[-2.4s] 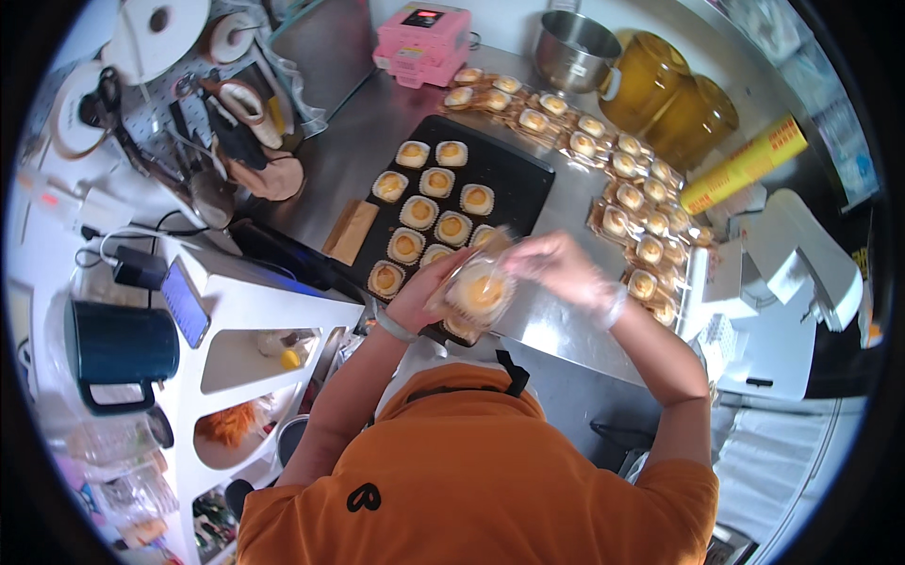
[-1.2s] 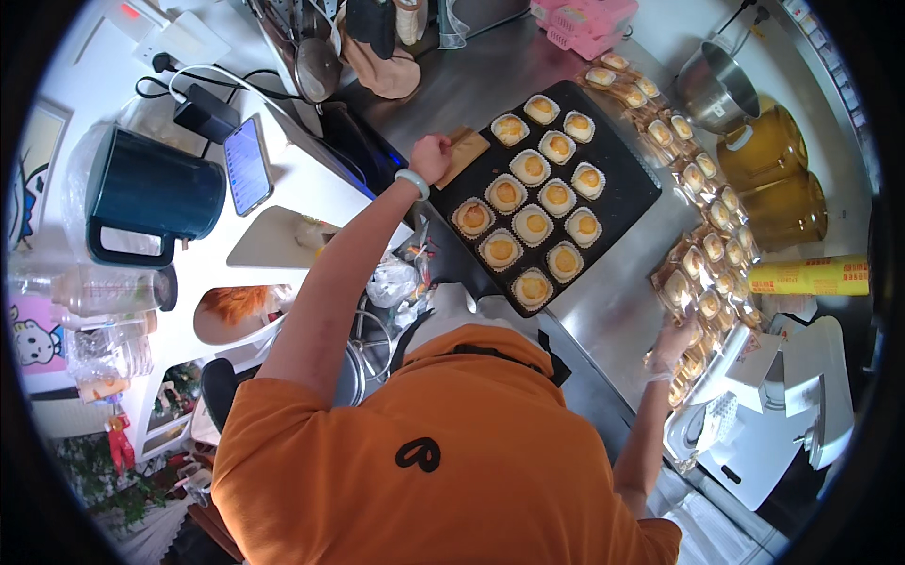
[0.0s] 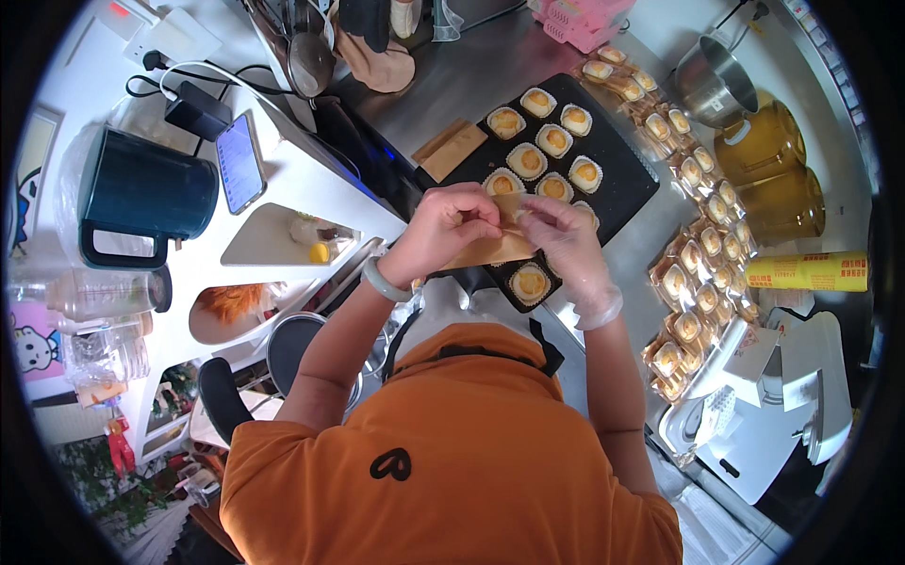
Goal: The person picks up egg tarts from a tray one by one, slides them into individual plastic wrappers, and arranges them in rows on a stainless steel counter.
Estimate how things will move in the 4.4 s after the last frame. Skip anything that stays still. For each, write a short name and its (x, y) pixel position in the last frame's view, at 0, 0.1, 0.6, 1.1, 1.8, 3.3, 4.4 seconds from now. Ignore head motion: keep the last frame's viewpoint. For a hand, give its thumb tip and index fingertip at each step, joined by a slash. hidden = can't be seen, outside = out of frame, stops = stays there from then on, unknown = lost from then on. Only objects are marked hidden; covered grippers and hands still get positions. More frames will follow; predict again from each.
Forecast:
egg tart in paper cup: (584, 216) (584, 216) (584, 216) (587, 216) (563, 210) (554, 256) (554, 263)
clear and brown plastic wrapper: (491, 237) (492, 245) (469, 258) (444, 260) (488, 257) (489, 269) (508, 274)
left hand: (494, 233)/(493, 226) (487, 245)/(488, 240) (471, 241)/(465, 237) (445, 240)/(439, 238) (501, 234)/(492, 234) (515, 230)/(536, 231) (520, 236)/(572, 243)
right hand: (519, 223)/(518, 206) (512, 247)/(508, 221) (549, 221)/(545, 213) (572, 226)/(600, 200) (565, 239)/(572, 173) (578, 276)/(537, 211) (587, 294)/(541, 204)

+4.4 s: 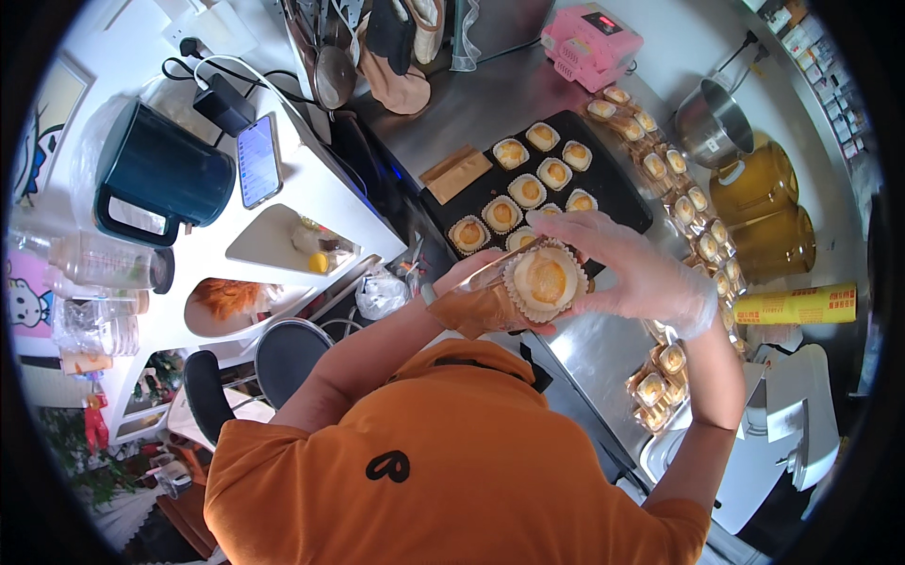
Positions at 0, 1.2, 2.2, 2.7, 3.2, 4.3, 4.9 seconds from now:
egg tart in paper cup: (544, 280) (595, 324) (643, 341) stops
egg tart in paper cup: (554, 284) (554, 284) (554, 284) (554, 284) (554, 284) (555, 283) (568, 264)
clear and brown plastic wrapper: (502, 290) (584, 325) (641, 339) stops
clear and brown plastic wrapper: hidden (472, 175) (468, 172) (467, 173) (526, 250) (441, 282) (463, 278)
left hand: (516, 255)/(563, 265) (541, 282)/(555, 294) (458, 166)/(456, 160) (475, 159)/(472, 156) (533, 249)/(528, 239) (442, 270)/(438, 266) (465, 270)/(459, 269)
right hand: (573, 309)/(537, 223) (627, 327)/(623, 325) (631, 372)/(653, 363) (609, 385)/(633, 374) (573, 228)/(563, 220) (553, 311)/(570, 261) (563, 288)/(578, 238)

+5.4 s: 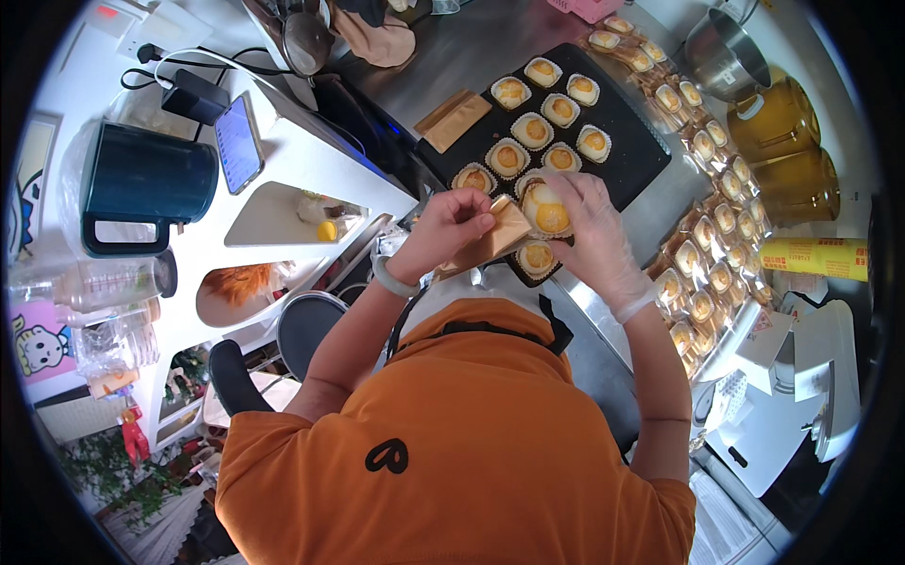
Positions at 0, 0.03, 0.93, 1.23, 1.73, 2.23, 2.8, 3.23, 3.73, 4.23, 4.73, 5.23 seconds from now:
egg tart in paper cup: (549, 210) (548, 211) (548, 239) (541, 256) (509, 259) (562, 274) (695, 180) (701, 183) stops
clear and brown plastic wrapper: (488, 237) (488, 238) (488, 251) (490, 264) (506, 261) (565, 263) (693, 178) stops
clear and brown plastic wrapper: hidden hidden hidden hidden hidden (470, 116) (470, 116) (470, 116) (467, 111) (457, 91) (417, 212) (425, 238)
left hand: (492, 220)/(488, 220) (492, 219)/(489, 220) (501, 227)/(516, 219) (514, 236)/(537, 225) (508, 205)/(549, 220) (564, 220)/(584, 221) (481, 213)/(498, 220) (452, 138)/(452, 137) (469, 102)/(463, 104) (471, 73)/(474, 70) (458, 193)/(456, 187) (467, 221)/(467, 215)
right hand: (562, 238)/(551, 173) (563, 238)/(550, 175) (569, 257)/(533, 202) (576, 255)/(525, 213) (546, 290)/(518, 195) (593, 266)/(593, 261) (707, 192)/(715, 190) (725, 203)/(727, 204) (669, 314)/(683, 300) (672, 273)/(684, 259) (483, 167)/(481, 159) (498, 215)/(489, 207)

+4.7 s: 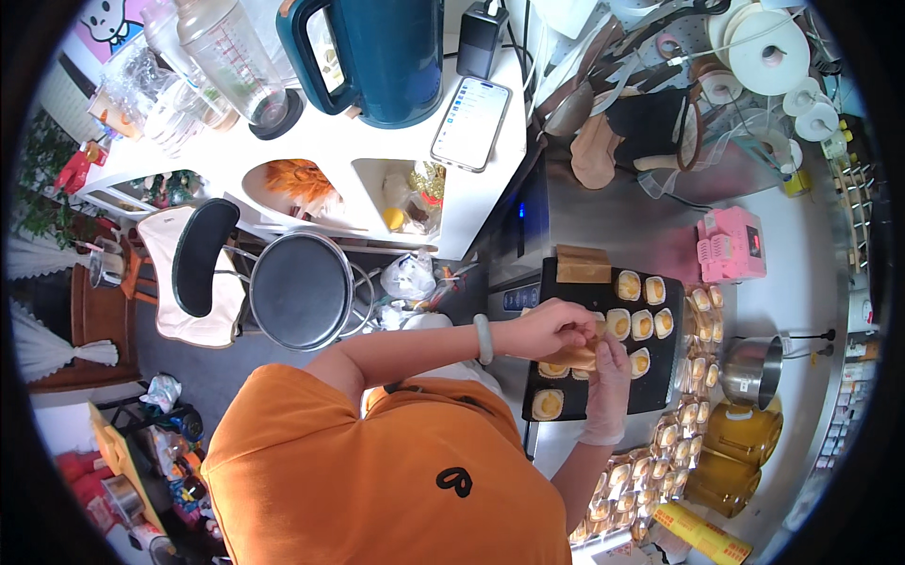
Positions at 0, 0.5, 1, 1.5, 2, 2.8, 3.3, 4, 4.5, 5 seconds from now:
egg tart in paper cup: (547, 404) (547, 404) (547, 404) (547, 401) (596, 405) (601, 377) (596, 392) (590, 399) (586, 373) (550, 409)
clear and brown plastic wrapper: (577, 349) (551, 361) (544, 359) (539, 327) (557, 344) (570, 360) (551, 372) (539, 379) (570, 374) (561, 403)
left hand: (579, 342)/(583, 338) (559, 359)/(564, 356) (550, 351)/(555, 351) (525, 312)/(524, 311) (554, 329)/(553, 329) (575, 345)/(575, 344) (577, 357)/(580, 362) (585, 368)/(592, 382) (605, 353)/(619, 372) (589, 380)/(589, 395)
right hand: (607, 342)/(601, 329) (574, 369)/(570, 357) (576, 368)/(561, 362) (523, 410)/(574, 391) (575, 415)/(621, 391) (584, 393)/(622, 358) (584, 410)/(614, 364) (586, 426)/(614, 368) (602, 419)/(643, 367) (581, 421)/(584, 420)

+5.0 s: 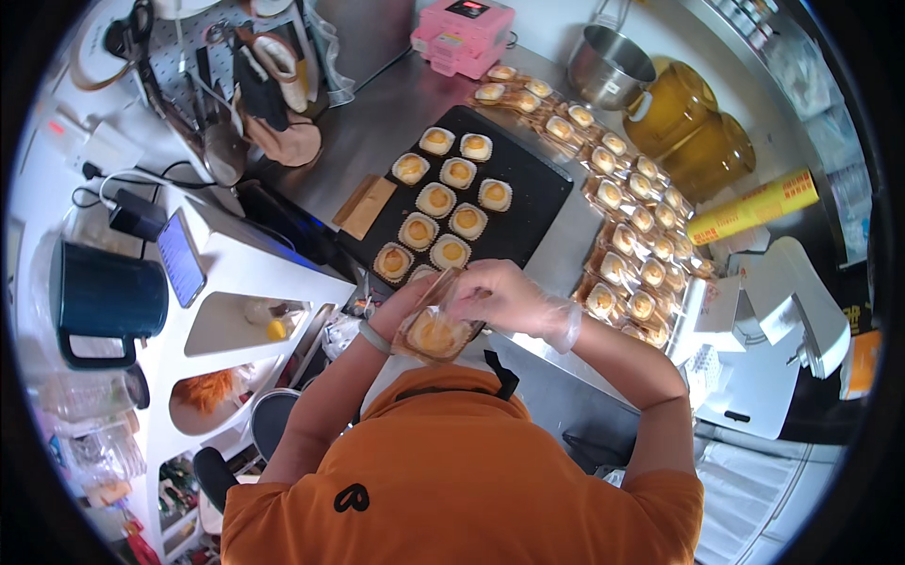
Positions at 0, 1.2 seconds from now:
egg tart in paper cup: (436, 332) (592, 213)
clear and brown plastic wrapper: (437, 319) (589, 212)
left hand: (439, 276)/(463, 280) (359, 207)/(356, 203)
right hand: (455, 317)/(459, 312) (610, 235)/(625, 223)

